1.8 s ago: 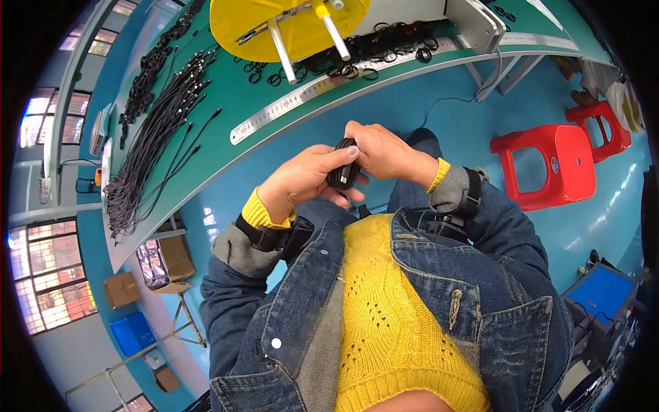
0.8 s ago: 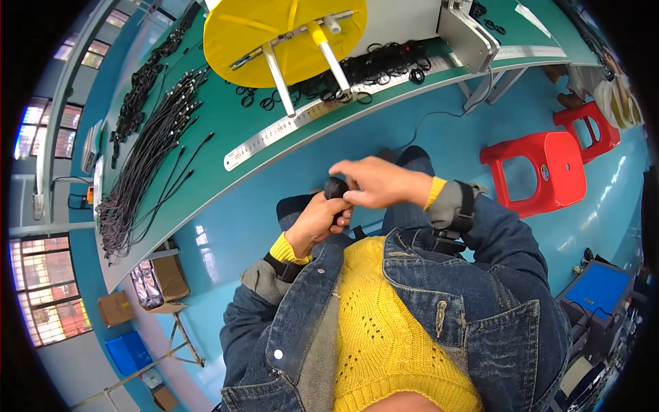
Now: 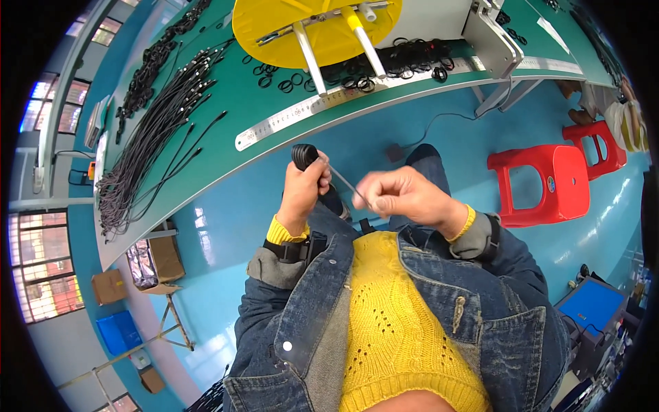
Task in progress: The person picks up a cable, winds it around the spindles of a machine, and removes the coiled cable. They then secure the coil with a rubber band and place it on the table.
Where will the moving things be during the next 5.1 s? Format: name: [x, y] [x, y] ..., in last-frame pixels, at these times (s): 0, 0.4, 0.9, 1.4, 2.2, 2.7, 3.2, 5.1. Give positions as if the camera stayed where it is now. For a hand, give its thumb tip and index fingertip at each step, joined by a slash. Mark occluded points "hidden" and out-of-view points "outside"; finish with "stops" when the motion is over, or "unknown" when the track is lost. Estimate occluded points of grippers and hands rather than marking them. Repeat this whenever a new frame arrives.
black cable: [305, 158] [346, 175] [333, 177] hidden hidden hidden hidden hidden
black cable: [161, 183] [161, 183] [161, 183] [161, 183] [156, 187] [221, 158] [226, 112] [354, 36]
black rubber band: [348, 184] [374, 156] [353, 181] hidden hidden hidden hidden hidden
left hand: [329, 160]/[332, 163] [365, 185]/[364, 188] [355, 192]/[358, 180] [365, 199]/[362, 199] [187, 169]/[184, 165] [338, 136]/[342, 126] [305, 46]/[303, 44] [335, 53]/[317, 21]
right hand: [367, 187]/[362, 196] [382, 160]/[359, 149] [357, 196]/[354, 190] [333, 192]/[349, 180] [377, 199]/[379, 198] [391, 134]/[382, 105] [368, 36]/[373, 30] [362, 79]/[376, 48]

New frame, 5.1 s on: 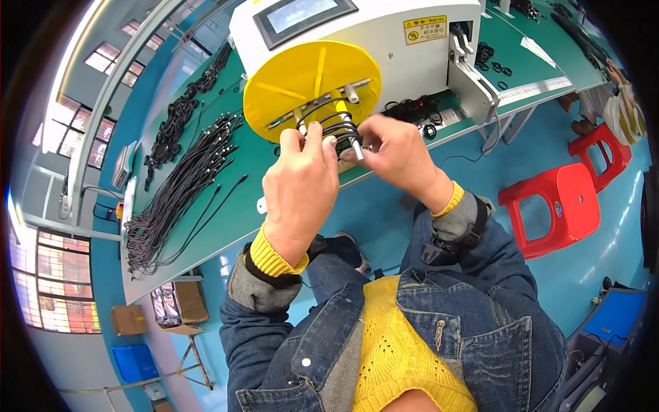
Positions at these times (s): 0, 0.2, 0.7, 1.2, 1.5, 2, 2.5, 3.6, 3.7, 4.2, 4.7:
black cable: [337, 129] [335, 129] [339, 129] [365, 204] [355, 243] [369, 253] [372, 250] [301, 242] [294, 237] [282, 216] [326, 235]
black rubber band: hidden hidden hidden hidden hidden hidden hidden [316, 144] [317, 139] [315, 196] [355, 231]
left hand: [327, 141]/[310, 112] [316, 142]/[296, 108] [330, 146]/[324, 125] [366, 215]/[354, 200] [349, 210]/[375, 222] [390, 259]/[379, 265] [388, 257]/[385, 262] [339, 249]/[341, 241] [332, 246]/[334, 236] [305, 206]/[308, 200] [353, 235]/[353, 235]
right hand: [354, 155]/[364, 125] [345, 153]/[357, 99] [341, 151]/[351, 114] [372, 202]/[376, 187] [363, 225]/[367, 216] [374, 240]/[374, 232] [375, 240]/[372, 233] [328, 164]/[325, 154] [331, 158]/[329, 153] [322, 192]/[320, 198] [363, 231]/[353, 233]

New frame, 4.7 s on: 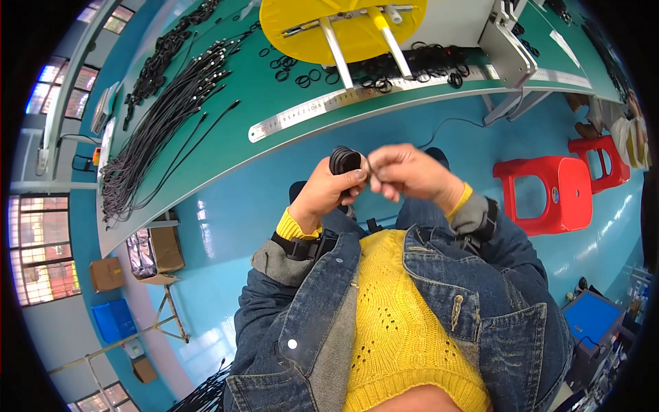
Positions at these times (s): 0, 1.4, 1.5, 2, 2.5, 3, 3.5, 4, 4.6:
black cable: [345, 163] [364, 183] [361, 183] [170, 99] [135, 110] hidden hidden hidden hidden
black cable: [177, 165] [177, 165] [177, 165] [177, 165] [188, 158] [227, 160] [233, 145] [250, 131] [346, 47]
left hand: [364, 173]/[363, 173] [369, 167]/[378, 180] [366, 170]/[371, 185] [174, 109]/[189, 101] [221, 128]/[219, 128] [342, 107]/[345, 103] [328, 31]/[325, 34] [303, 54]/[302, 48] [317, 79]/[313, 60]
right hand: [378, 169]/[365, 169] [354, 153]/[368, 166] [350, 154]/[364, 172] [364, 184]/[374, 196] [372, 171]/[370, 165] [430, 92]/[427, 71] [390, 29]/[400, 25] [430, 128]/[435, 130] [413, 145]/[417, 147]

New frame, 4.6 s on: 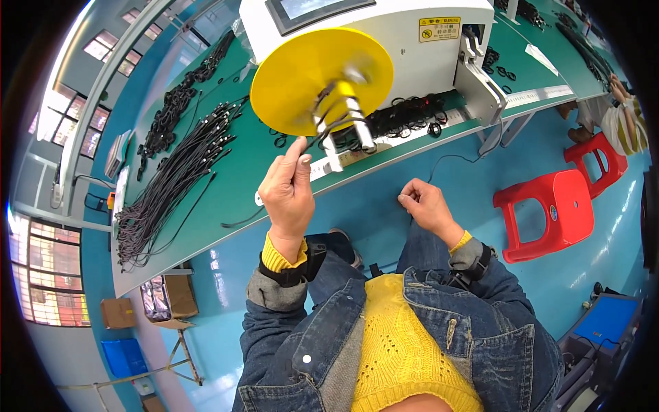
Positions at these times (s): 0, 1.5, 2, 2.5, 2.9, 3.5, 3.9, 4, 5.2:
black cable: [324, 129] [349, 124] [355, 126] [369, 147] [369, 227] [368, 260] [372, 242] [375, 243] [380, 229]
left hand: [306, 156]/[301, 139] [331, 143]/[310, 110] [338, 143]/[324, 112] [359, 160]/[345, 154] [358, 202]/[363, 206] [386, 253]/[382, 261] [386, 246]/[384, 250] [388, 248]/[386, 251] [393, 238]/[391, 241]
right hand: [402, 197]/[406, 199] [373, 142]/[374, 87] [359, 153]/[366, 105] [361, 161]/[370, 138] [373, 214]/[379, 205] [377, 247]/[377, 235] [379, 233]/[374, 228] [381, 238]/[377, 234] [448, 119]/[448, 116]

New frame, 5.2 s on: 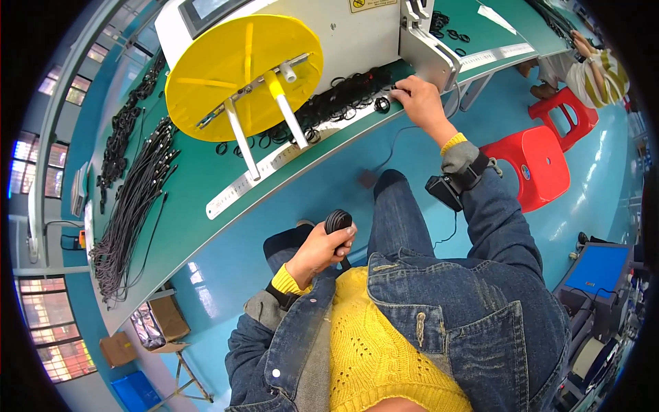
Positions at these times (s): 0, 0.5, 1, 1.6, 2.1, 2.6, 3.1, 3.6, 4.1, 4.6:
black cable: [338, 222] [275, 176] [233, 177] [250, 193] [288, 216] [324, 226] [314, 227] [275, 227] [136, 211] hidden
black cable: [149, 244] [149, 244] [149, 244] [149, 244] [149, 244] [149, 244] [149, 244] [149, 244] [149, 244] [166, 260]
black rubber band: [392, 89] [314, 157] [302, 140] [303, 185] [320, 219] hidden hidden hidden hidden hidden
left hand: [353, 230]/[352, 233] [296, 167]/[298, 170] [252, 170]/[244, 168] [272, 192]/[267, 185] [302, 212]/[299, 204] [342, 244]/[338, 231] [338, 251]/[338, 231] [270, 213]/[293, 216] [144, 209]/[134, 206] [220, 221]/[219, 217]
right hand: [395, 91]/[395, 88] [317, 162]/[318, 157] [301, 149]/[302, 154] [301, 191]/[303, 195] [323, 221]/[312, 225] [327, 232]/[308, 215] [297, 223]/[311, 213] [319, 187]/[329, 200] [349, 233]/[357, 236] [330, 214]/[324, 196]

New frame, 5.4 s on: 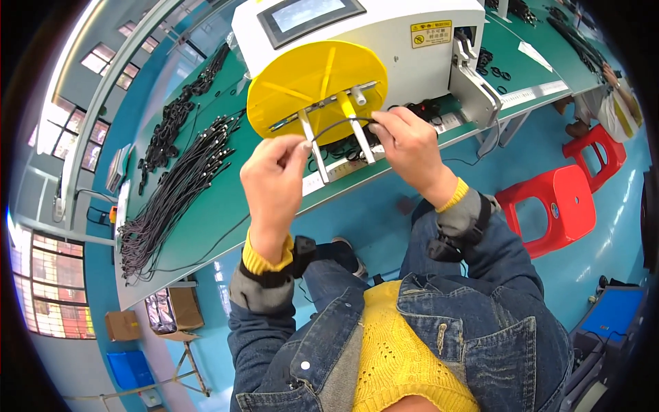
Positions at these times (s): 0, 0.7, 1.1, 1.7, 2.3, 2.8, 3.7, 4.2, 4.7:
black cable: [242, 221] [259, 230] [315, 144] [331, 136] [351, 138] [350, 137] [352, 136] [357, 135] [369, 212]
left hand: [306, 148]/[302, 141] [295, 131]/[297, 129] [296, 152]/[291, 140] [314, 171]/[308, 152] [344, 162]/[336, 140] [334, 154]/[308, 114] [336, 147]/[317, 136] [342, 150]/[321, 140] [364, 217]/[346, 210]
right hand: [377, 128]/[375, 117] [415, 166]/[419, 166] [414, 200]/[417, 200] [401, 191]/[403, 188] [364, 148]/[374, 147] [362, 145]/[367, 100] [353, 148]/[361, 125] [345, 143]/[362, 125] [369, 201]/[380, 187]

